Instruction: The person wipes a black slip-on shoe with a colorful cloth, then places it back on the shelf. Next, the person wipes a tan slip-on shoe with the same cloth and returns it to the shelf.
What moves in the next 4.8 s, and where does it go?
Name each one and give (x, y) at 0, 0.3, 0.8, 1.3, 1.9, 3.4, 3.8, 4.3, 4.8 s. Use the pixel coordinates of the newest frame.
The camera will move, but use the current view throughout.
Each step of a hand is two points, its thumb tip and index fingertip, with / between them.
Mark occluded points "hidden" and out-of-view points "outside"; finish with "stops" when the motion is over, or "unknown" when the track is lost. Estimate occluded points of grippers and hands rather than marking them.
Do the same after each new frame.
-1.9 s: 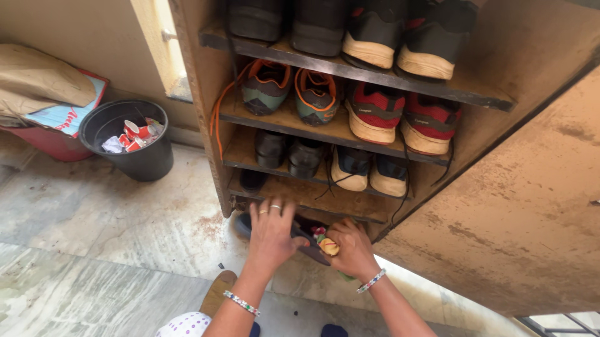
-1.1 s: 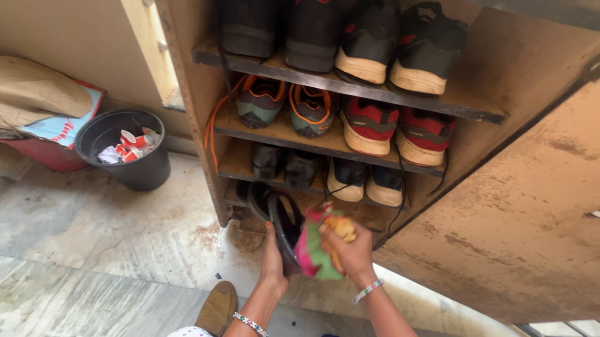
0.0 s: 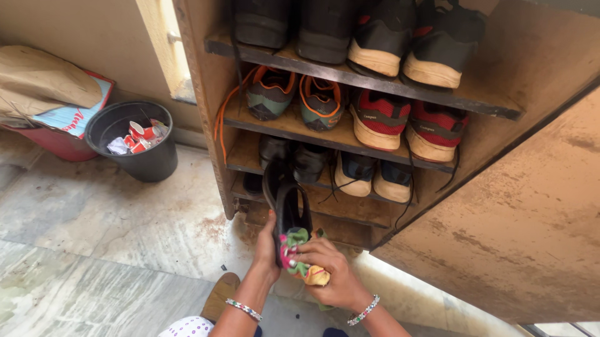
black slip-on sandal: (287, 208) (287, 208) (293, 209) (294, 209) (305, 210) (285, 192) (291, 193) (315, 214) (321, 215)
colorful cloth: (302, 256) (299, 257) (302, 250) (306, 241) (323, 221) (325, 259) (325, 248) (337, 241) (341, 222)
left hand: (271, 213)/(296, 222) (271, 214)/(296, 221) (277, 214)/(297, 229) (281, 213)/(297, 234) (292, 216)/(302, 234) (275, 205)/(290, 216) (282, 207)/(297, 220) (310, 222)/(310, 232) (314, 223)/(309, 243)
right hand: (303, 280)/(293, 260) (300, 278)/(290, 260) (303, 266)/(299, 240) (302, 248)/(303, 226) (316, 216)/(328, 203) (320, 248)/(328, 244) (320, 236)/(330, 232) (331, 222)/(341, 218) (335, 215)/(345, 213)

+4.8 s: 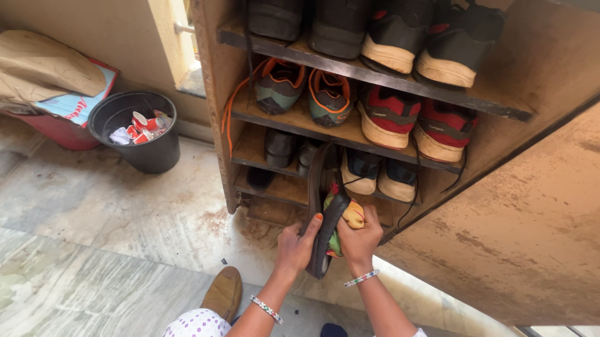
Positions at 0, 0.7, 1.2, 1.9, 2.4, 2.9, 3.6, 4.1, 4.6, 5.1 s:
black slip-on sandal: (325, 210) (319, 200) (319, 199) (329, 207) (320, 205) (307, 197) (320, 214) (315, 215) (311, 199) (316, 202)
colorful cloth: (345, 217) (327, 223) (339, 222) (340, 190) (328, 193) (324, 227) (326, 191) (328, 216) (323, 238) (326, 228)
left hand: (318, 218)/(312, 238) (310, 210)/(314, 222) (309, 207)/(317, 222) (321, 214)/(320, 207) (311, 208)/(310, 205) (295, 201)/(302, 200) (311, 216)/(312, 230) (306, 212)/(310, 224) (299, 206)/(309, 215) (303, 211)/(312, 215)
right hand: (340, 210)/(349, 208) (331, 228)/(335, 210) (339, 228)/(347, 214) (340, 216)/(346, 202) (345, 224)/(336, 206) (341, 257)/(327, 240) (330, 220)/(329, 211) (332, 235)/(329, 218) (327, 274)/(329, 262) (321, 255)/(325, 233)

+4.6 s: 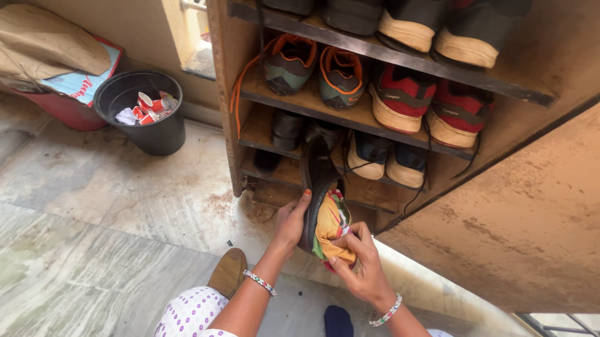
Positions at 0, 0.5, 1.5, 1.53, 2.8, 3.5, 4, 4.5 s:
black slip-on sandal: (319, 185) (324, 188) (323, 190) (322, 190) (337, 220) (317, 230) (335, 221) (340, 215)
colorful cloth: (331, 225) (334, 215) (349, 227) (353, 229) (383, 183) (337, 202) (378, 186) (384, 184)
left hand: (306, 192)/(316, 202) (311, 197)/(319, 201) (315, 198)/(308, 186) (313, 196)/(304, 184) (335, 224)/(324, 213) (322, 215)/(313, 202) (335, 225)/(322, 218) (324, 212)/(332, 220)
right hand: (334, 261)/(336, 249) (328, 242)/(333, 220) (359, 229)/(359, 221) (368, 228)/(367, 220) (378, 194)/(389, 186) (335, 227)/(340, 214) (371, 199)/(382, 189) (378, 195)/(387, 187)

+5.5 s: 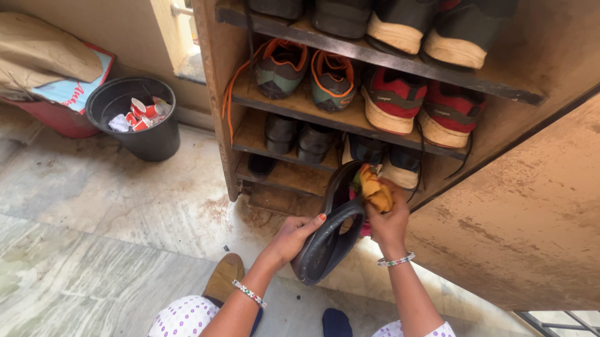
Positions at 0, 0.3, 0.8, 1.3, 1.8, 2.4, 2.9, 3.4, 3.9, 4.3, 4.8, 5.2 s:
black slip-on sandal: (333, 223) (324, 215) (317, 208) (309, 180) (308, 182) (309, 183) (329, 197) (316, 191) (308, 186) (303, 178) (307, 181) (311, 190)
colorful cloth: (372, 194) (357, 202) (356, 208) (323, 220) (334, 213) (321, 214) (349, 210) (331, 203) (326, 207) (316, 233) (320, 215) (329, 203)
left hand: (321, 215)/(324, 235) (311, 207)/(321, 223) (299, 200)/(314, 209) (291, 191)/(310, 196) (291, 188)/(308, 193) (293, 192)/(309, 199) (315, 202)/(329, 214) (301, 199)/(316, 208) (296, 194)/(310, 199) (286, 189)/(304, 197) (291, 194)/(308, 199) (296, 197)/(310, 198)
right hand: (367, 200)/(380, 179) (355, 212)/(360, 194) (356, 212)/(366, 192) (331, 230)/(343, 209) (342, 220)/(356, 202) (319, 239)/(336, 208) (341, 215)/(362, 201) (321, 218)/(333, 187) (325, 229)/(321, 206) (321, 268)/(311, 247) (318, 243)/(317, 220) (323, 219)/(323, 199)

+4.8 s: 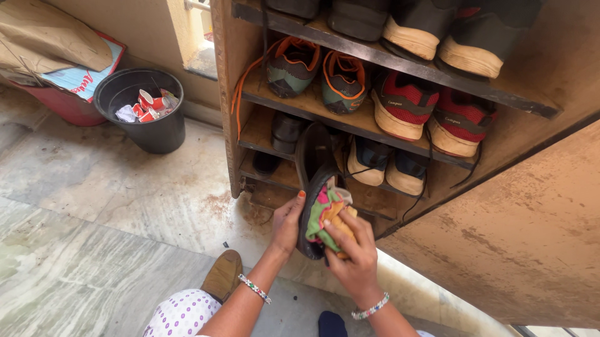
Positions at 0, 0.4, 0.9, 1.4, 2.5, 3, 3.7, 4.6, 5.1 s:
black slip-on sandal: (317, 183) (312, 192) (305, 196) (303, 217) (298, 178) (300, 172) (294, 166) stops
colorful cloth: (329, 217) (338, 205) (331, 220) (346, 264) (302, 231) (310, 226) (314, 222) (296, 200) (311, 233)
left hand: (300, 194)/(317, 200) (305, 197)/(319, 199) (299, 201)/(314, 208) (291, 205)/(311, 218) (276, 190)/(302, 197) (292, 193)/(296, 199) (305, 195)/(301, 197) (287, 193)/(281, 178) (289, 222)/(279, 183)
right hand: (326, 245)/(326, 222) (332, 221)/(333, 201) (334, 237)/(332, 218) (355, 260)/(350, 252) (302, 226)/(303, 200) (303, 223)/(310, 196) (312, 208)/(313, 195) (305, 206)/(310, 188) (314, 210)/(313, 207)

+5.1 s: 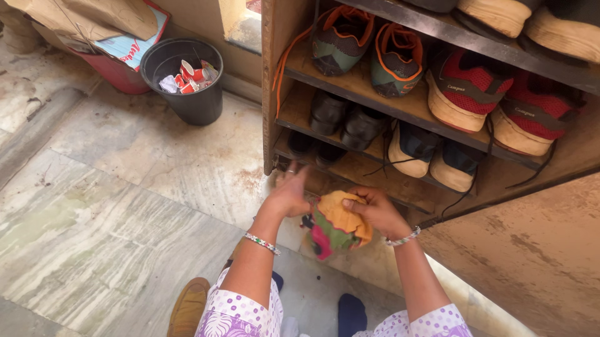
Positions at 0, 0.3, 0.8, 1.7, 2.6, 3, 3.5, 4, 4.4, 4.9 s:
colorful cloth: (337, 223) (339, 228) (328, 211) (343, 192) (361, 194) (329, 219) (334, 217) (377, 202) (364, 217) (343, 239)
tan slip-on loafer: (247, 246) (247, 246) (247, 246) (247, 246) (247, 246) (247, 246) (299, 215) (297, 213) (326, 243) hidden
left hand: (316, 210)/(308, 168) (329, 233)/(332, 199) (334, 191)/(311, 187) (324, 166)/(328, 172) (346, 171)/(337, 170) (313, 206)/(307, 203) (287, 231)/(287, 231) (316, 186)/(306, 191) (337, 216)/(340, 209) (327, 186)/(338, 210)
right hand: (344, 199)/(342, 197) (354, 200)/(349, 197) (363, 181)/(362, 182) (370, 185)/(359, 177) (372, 185)/(364, 180) (334, 211)/(328, 200) (340, 211)/(334, 198) (393, 198)/(393, 186) (374, 220)/(374, 209) (342, 247)/(348, 217)

